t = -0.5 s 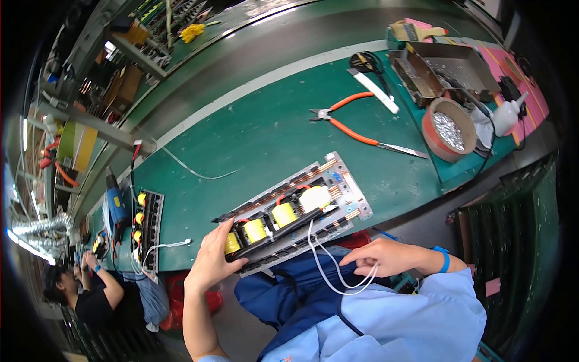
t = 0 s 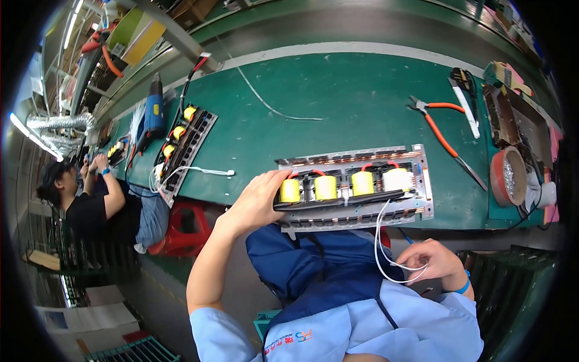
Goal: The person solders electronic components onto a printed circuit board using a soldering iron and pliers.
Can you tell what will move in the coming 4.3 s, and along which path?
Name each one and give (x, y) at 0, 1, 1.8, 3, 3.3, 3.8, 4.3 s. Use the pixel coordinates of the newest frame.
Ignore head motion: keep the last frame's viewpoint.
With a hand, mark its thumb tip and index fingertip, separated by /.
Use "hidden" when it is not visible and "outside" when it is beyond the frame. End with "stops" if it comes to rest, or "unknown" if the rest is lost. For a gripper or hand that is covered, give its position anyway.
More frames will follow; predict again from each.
left hand: (283, 212)/(290, 171) (276, 214)/(281, 187) (275, 215)/(277, 190) (289, 212)/(286, 173) (333, 237)/(336, 222) (328, 228)/(334, 213) (325, 229)/(330, 215)
right hand: (406, 286)/(399, 264) (414, 224)/(420, 205) (411, 221)/(413, 202) (399, 203)/(395, 167) (398, 202)/(393, 167) (396, 202)/(392, 168) (392, 204)/(391, 171)

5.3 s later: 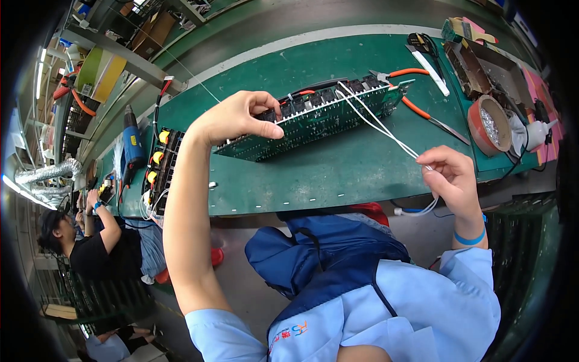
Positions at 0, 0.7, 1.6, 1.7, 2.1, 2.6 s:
circuit board with yellow transformers and white wires: (309, 118) (303, 110) (337, 171) (337, 171) (337, 171) (329, 127)
left hand: (281, 136)/(278, 118) (274, 97)/(275, 99) (311, 224)/(306, 195) (315, 208)/(312, 170) (324, 193)/(324, 150) (300, 161)/(310, 120)
right hand: (427, 175)/(418, 161) (404, 164)/(391, 147) (404, 251)/(392, 246) (401, 248)/(392, 245) (391, 249)/(387, 244) (396, 252)/(393, 248)

